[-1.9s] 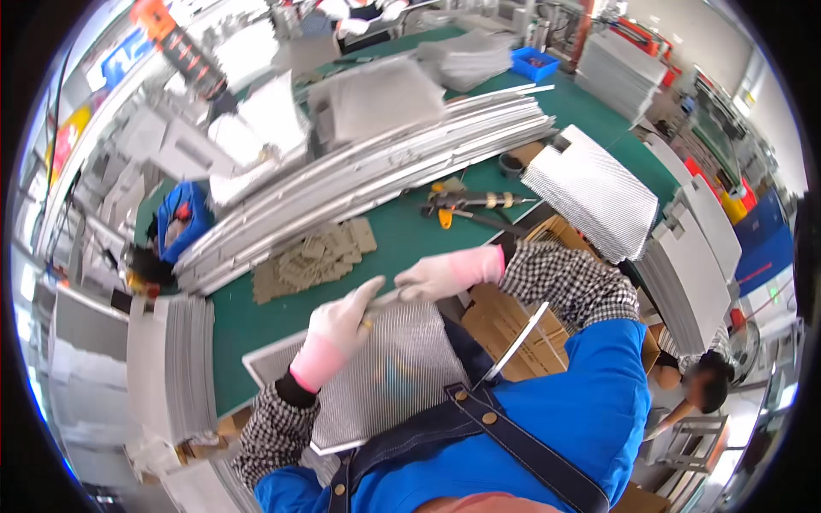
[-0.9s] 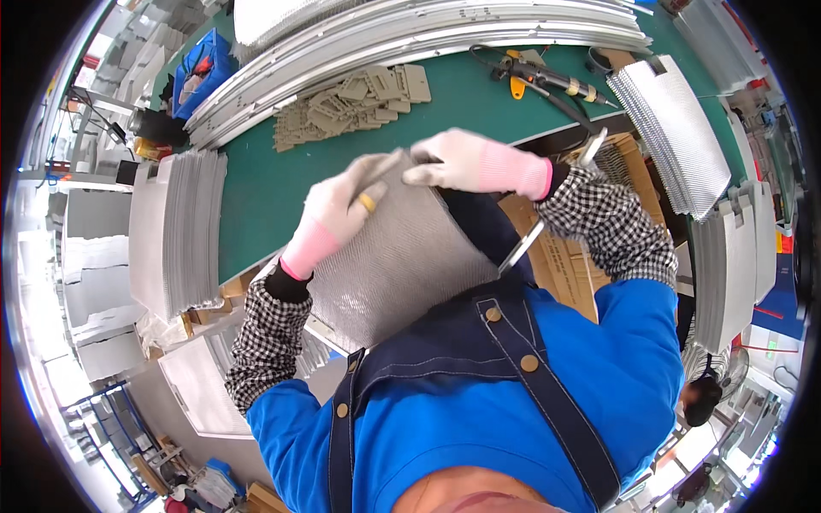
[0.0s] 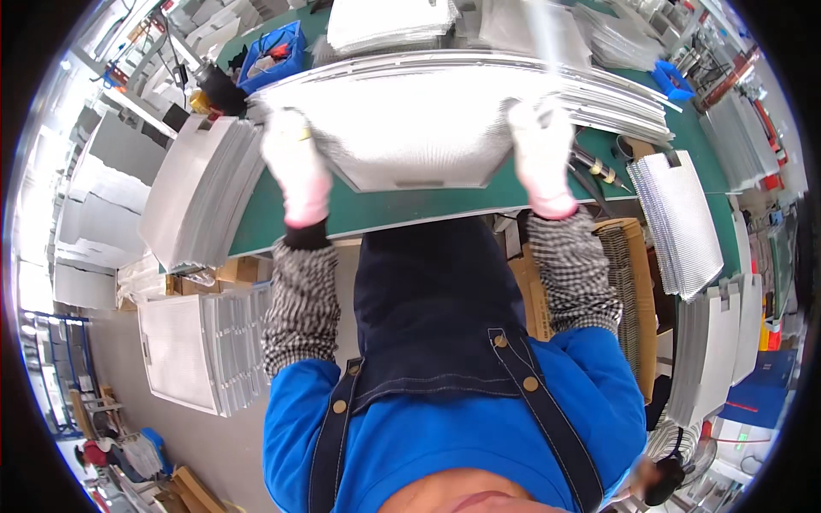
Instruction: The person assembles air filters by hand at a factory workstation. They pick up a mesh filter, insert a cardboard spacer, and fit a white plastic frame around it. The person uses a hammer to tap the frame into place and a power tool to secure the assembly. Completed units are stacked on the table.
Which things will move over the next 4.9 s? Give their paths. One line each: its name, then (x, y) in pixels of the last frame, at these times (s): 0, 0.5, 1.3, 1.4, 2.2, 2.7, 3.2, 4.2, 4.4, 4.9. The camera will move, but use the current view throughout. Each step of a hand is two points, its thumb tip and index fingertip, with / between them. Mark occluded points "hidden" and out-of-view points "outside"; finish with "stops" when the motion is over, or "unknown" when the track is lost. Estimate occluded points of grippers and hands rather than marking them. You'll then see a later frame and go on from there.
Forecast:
metal mesh filter with white frame: (413, 128) (412, 106) (406, 215) (385, 197) (386, 177) (372, 225) (368, 258) (427, 241) (439, 241) (435, 245)
red and yellow scissors: hidden hidden hidden hidden outside (607, 38) (507, 264) (548, 297) (541, 290) (542, 277)
left hand: (293, 118)/(298, 122) (306, 100)/(317, 89) (363, 148)/(355, 141) (331, 125)/(331, 129) (339, 119)/(339, 135) (317, 173)/(314, 182) (324, 205)/(316, 208) (403, 174)/(390, 170) (426, 176)/(408, 166) (418, 182)/(402, 174)
right hand: (514, 102)/(515, 95) (532, 64)/(520, 55) (462, 141)/(449, 149) (541, 83)/(534, 87) outside (595, 59)/(593, 47) (508, 306)/(508, 262) (527, 317)/(538, 304) (522, 311)/(534, 298) (522, 299)/(527, 303)

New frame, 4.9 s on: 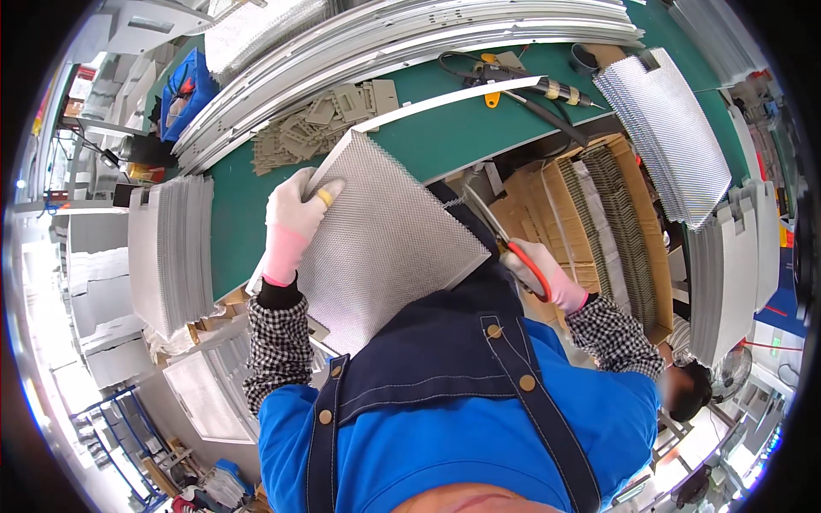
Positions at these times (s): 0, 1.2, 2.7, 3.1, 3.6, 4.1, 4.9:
metal mesh filter with white frame: (382, 239) (385, 237) (410, 246) (410, 245) (421, 245) (415, 244) (413, 245)
red and yellow scissors: (508, 244) (481, 231) (502, 222) (501, 220) (515, 225) (509, 216) (506, 213)
left hand: (339, 183)/(326, 176) (370, 178)/(344, 166) (430, 177)/(399, 152) (433, 176)/(403, 156) (440, 166)/(418, 152) (431, 157)/(415, 154) (428, 157)/(410, 152)
right hand: (496, 265)/(507, 264) (469, 251)/(482, 232) (485, 231)/(497, 219) (483, 226)/(500, 218) (496, 234)/(506, 228) (494, 223)/(508, 221) (489, 221)/(508, 221)

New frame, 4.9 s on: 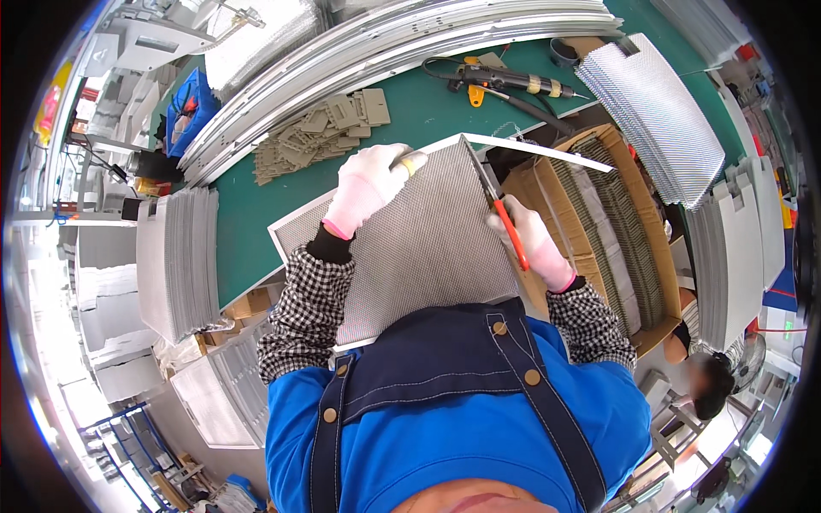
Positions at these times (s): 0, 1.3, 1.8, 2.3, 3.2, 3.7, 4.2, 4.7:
metal mesh filter with white frame: (413, 244) (373, 241) (341, 240) (266, 235) (335, 235) (355, 220) (385, 208) (379, 218)
red and yellow scissors: (499, 208) hidden (729, 263) stops
left hand: (422, 159)/(406, 156) (310, 132)/(313, 130) (304, 136)/(303, 131) (279, 106)/(323, 94) (163, 205)/(162, 187) (321, 166)/(313, 152) (327, 179)/(325, 163) (324, 201)/(315, 178)
right hand: (484, 217)/(503, 217) (749, 196)/(761, 197) (451, 147)/(444, 147) (529, 203)/(515, 183) (337, 154)/(342, 148) (348, 141)/(354, 130) (430, 125)/(420, 114) (348, 177)/(345, 163)

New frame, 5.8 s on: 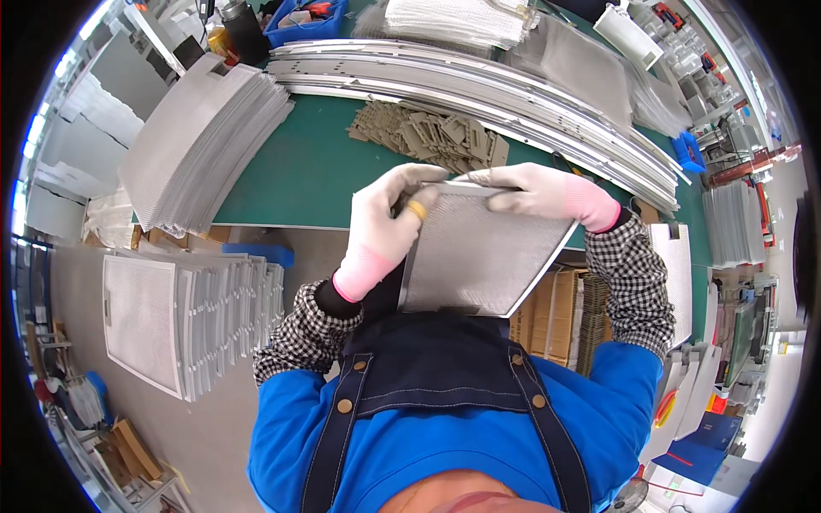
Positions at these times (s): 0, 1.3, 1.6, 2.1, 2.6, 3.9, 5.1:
metal mesh filter with white frame: (477, 250) (442, 181) (359, 124) (357, 124) (349, 121) (341, 128) (359, 120)
hammer with black handle: hidden hidden (593, 225) (565, 183) (534, 84) (545, 172) (559, 198)
left hand: (431, 192)/(438, 174) (507, 87)/(500, 62) (480, 143)/(489, 124) (488, 134)/(475, 89) (479, 131)/(459, 107) (474, 130)/(456, 116) (500, 128)/(492, 91)
right hand: (491, 207)/(461, 178) (554, 136)/(537, 127) (569, 188)/(569, 188) (558, 181)/(558, 169) (537, 124)/(524, 100) (533, 164)/(534, 143) unknown

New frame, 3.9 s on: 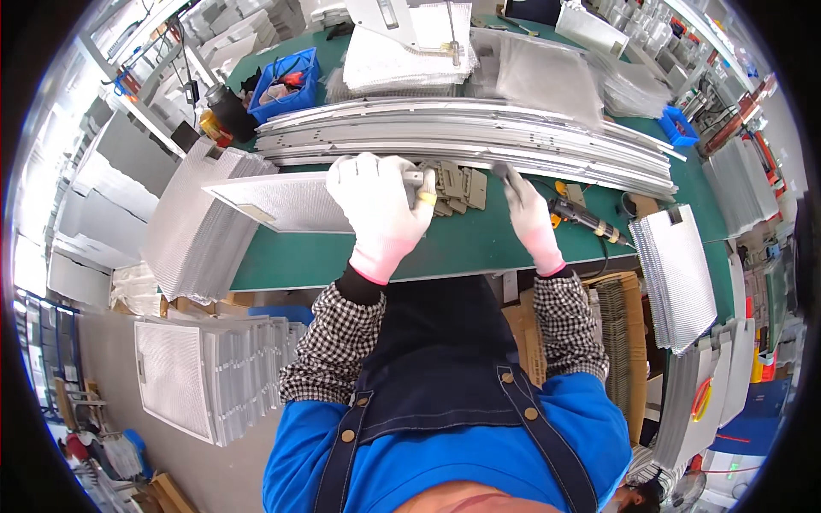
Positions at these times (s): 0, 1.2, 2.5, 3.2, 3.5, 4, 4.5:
metal mesh filter with white frame: (310, 201) (332, 188) (313, 205) (410, 272) (436, 278) (428, 282) (396, 309)
hammer with black handle: (518, 195) (510, 221) stops
orange power tool with grey feeder: (443, 19) (413, 44) (481, 66) (404, 108) (401, 118) (369, 130) (401, 175)
left hand: (427, 176)/(405, 168) (454, 167)/(435, 135) (435, 210)/(413, 174) (314, 230)/(323, 228) (400, 251)/(392, 240) (398, 249)/(408, 218) (407, 266)/(405, 239)
right hand: (508, 189)/(506, 168) outside outside outside (395, 6)/outside outside (325, 8)/(318, 65)

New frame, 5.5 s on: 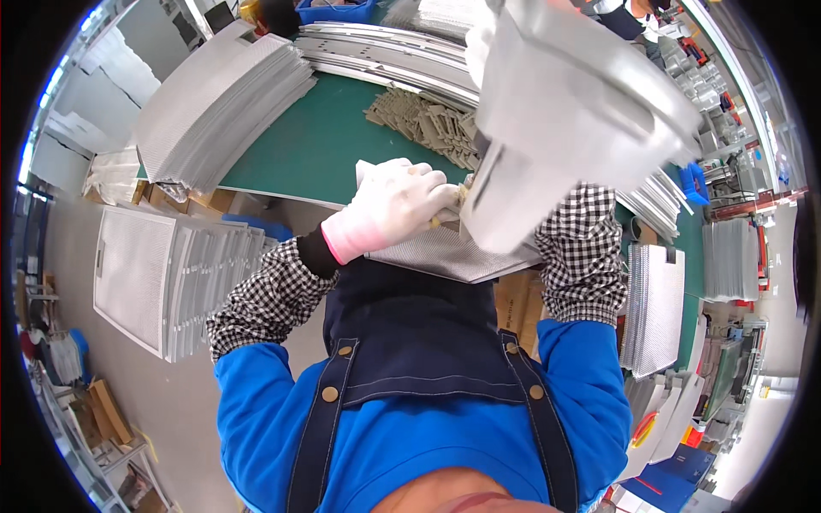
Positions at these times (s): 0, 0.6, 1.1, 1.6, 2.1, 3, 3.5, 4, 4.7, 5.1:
metal mesh filter with white frame: (436, 250) (447, 200) (447, 200) (447, 200) (447, 200) (447, 200) (437, 203) (110, 207) (119, 266) (119, 266)
orange power tool with grey feeder: (552, 109) (590, 21) (616, 41) (593, 37) (603, 34) (581, 5) outside stops
thin translucent mesh sheet: hidden (641, 95) (641, 95) (641, 95) (641, 95) (641, 95) (593, 78) (605, 98) (687, 107) (685, 132)
left hand: (446, 214)/(451, 194) (464, 90)/(411, 7) (526, 97)/outside (528, 88)/outside (536, 91)/outside (524, 89)/(517, 2) (354, 207)/(353, 200) (73, 260)/(73, 258) (92, 174)/(81, 178) (283, 40)/(271, 22)
right hand: (508, 4)/(494, 5) (568, 2)/outside (591, 23)/(591, 19) (579, 18)/(579, 16) (591, 15)/(593, 11) outside (624, 98)/(642, 108) (668, 134)/(669, 124) (682, 177)/(687, 159) (694, 208)/(705, 193)

